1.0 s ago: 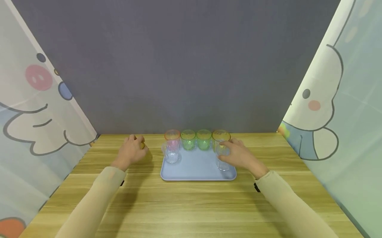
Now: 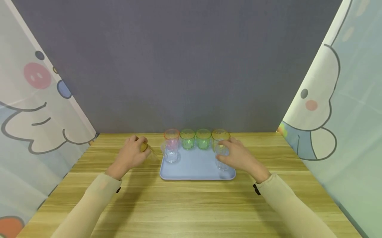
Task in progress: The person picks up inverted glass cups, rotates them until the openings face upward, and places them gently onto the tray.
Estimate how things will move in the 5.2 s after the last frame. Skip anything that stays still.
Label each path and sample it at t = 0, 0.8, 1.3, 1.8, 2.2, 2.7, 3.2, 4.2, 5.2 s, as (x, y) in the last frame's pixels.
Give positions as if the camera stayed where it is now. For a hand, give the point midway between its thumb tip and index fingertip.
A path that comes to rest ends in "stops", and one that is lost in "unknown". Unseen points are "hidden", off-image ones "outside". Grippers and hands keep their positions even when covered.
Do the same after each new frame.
amber-tinted glass tumbler: (147, 151) (150, 152) (152, 150) (155, 149) (159, 150) (167, 155) (173, 157) (183, 160) (189, 162)
left hand: (144, 148) (144, 150) (145, 146) (147, 144) (150, 145) (156, 150) (162, 152) (173, 156) (179, 158)
right hand: (218, 152) (210, 154) (208, 155) (204, 156) (202, 158) (200, 160) stops

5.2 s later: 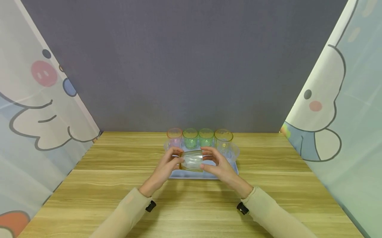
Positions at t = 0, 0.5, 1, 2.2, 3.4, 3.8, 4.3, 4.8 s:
amber-tinted glass tumbler: (192, 161) (194, 159) (198, 156) (203, 152) (203, 149) (203, 148) stops
left hand: (182, 157) (184, 155) (181, 157) (179, 177) (177, 183) stops
right hand: (200, 158) (203, 157) (206, 154) (208, 150) (205, 147) (202, 147) (201, 145) (199, 145)

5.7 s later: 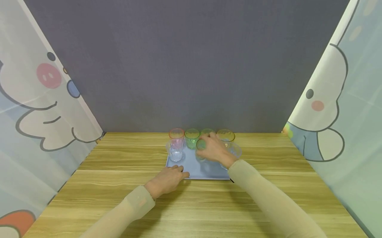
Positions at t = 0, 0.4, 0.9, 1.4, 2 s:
left hand: (180, 184) (180, 183) (181, 183) (180, 184) (185, 174)

